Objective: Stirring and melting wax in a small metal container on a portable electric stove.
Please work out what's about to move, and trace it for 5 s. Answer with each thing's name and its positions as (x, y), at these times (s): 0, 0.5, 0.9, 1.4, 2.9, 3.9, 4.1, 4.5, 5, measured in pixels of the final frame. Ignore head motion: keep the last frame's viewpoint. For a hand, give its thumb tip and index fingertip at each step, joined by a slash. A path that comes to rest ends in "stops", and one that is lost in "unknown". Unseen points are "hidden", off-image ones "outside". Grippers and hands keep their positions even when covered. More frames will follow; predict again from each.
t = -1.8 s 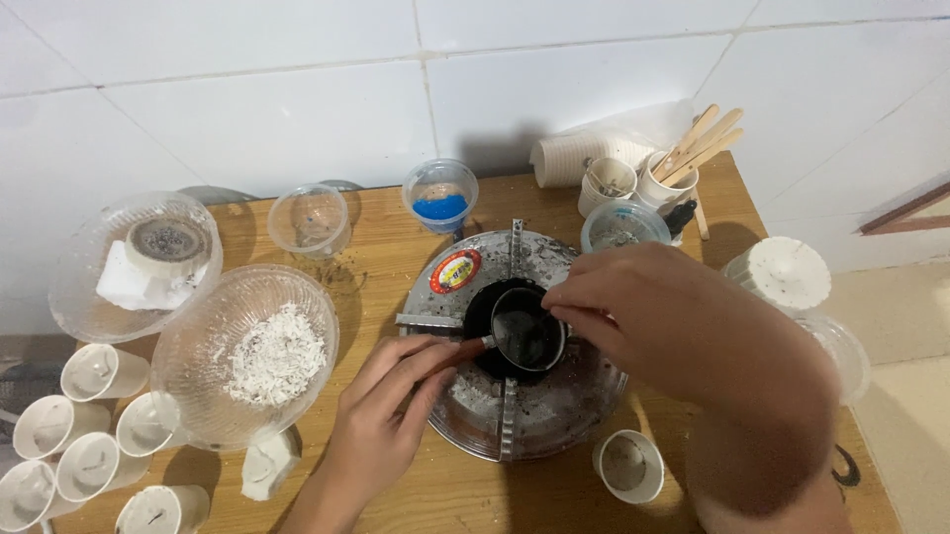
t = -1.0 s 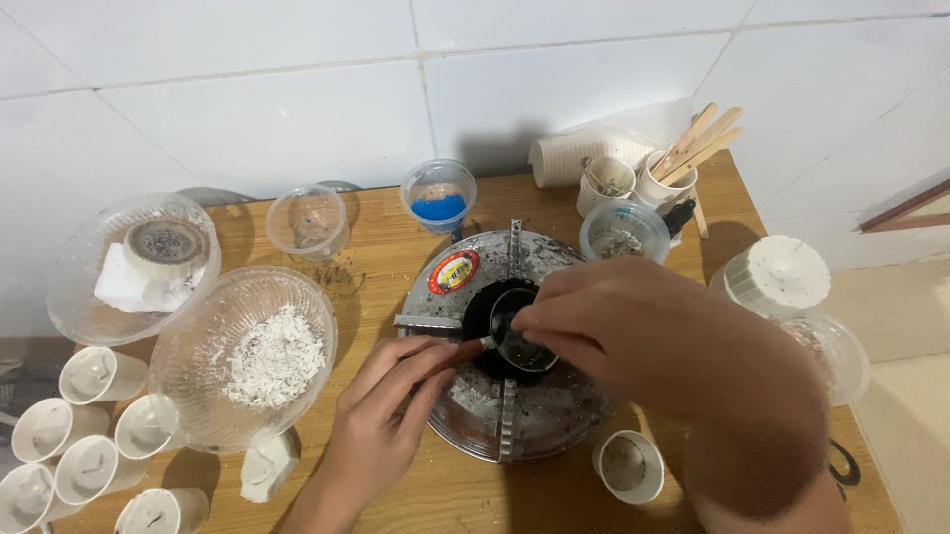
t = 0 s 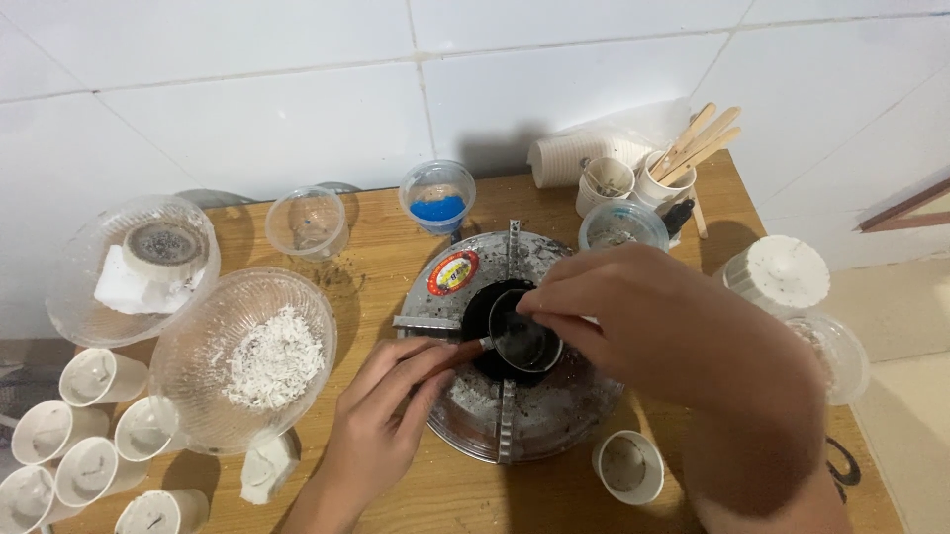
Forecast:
metal spoon: (520, 316) (519, 345) (535, 352) (541, 308) (537, 302) (549, 321) (545, 307) (525, 305) (527, 312)
right hand: (540, 317)/(523, 322) (552, 358)/(532, 363) (556, 354)/(538, 361) (559, 307)/(548, 318) (553, 300)/(564, 324) (568, 322)/(572, 334) (565, 306)/(563, 321) (541, 306)/(556, 327) (551, 317)/(539, 323)

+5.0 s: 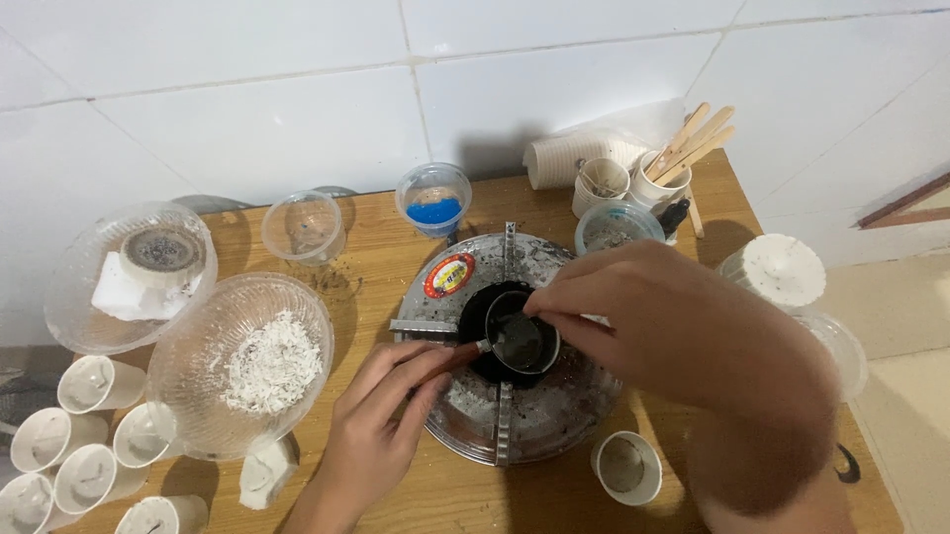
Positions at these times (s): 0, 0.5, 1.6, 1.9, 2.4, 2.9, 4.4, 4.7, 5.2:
small metal pot with wooden handle: (521, 332) (522, 331) (522, 331) (520, 332) (523, 330) (525, 330) (509, 318) (501, 316) (492, 322)
metal spoon: (522, 314) (537, 310) (537, 319) (534, 332) (543, 323) (539, 316) (550, 303) (548, 297) (568, 296)
left hand: (439, 379)/(451, 353) (439, 378)/(449, 352) (440, 378)/(450, 354) (440, 379)/(450, 352) (441, 380)/(451, 351) (442, 380)/(450, 351) (418, 373)/(420, 344) (410, 372)/(412, 343) (403, 372)/(410, 346)
right hand: (546, 319)/(535, 325) (557, 314)/(553, 329) (557, 323)/(564, 342) (555, 332)/(567, 351) (565, 323)/(592, 348) (561, 316)/(581, 345) (584, 310)/(574, 305) (593, 303)/(567, 298) (621, 293)/(599, 290)

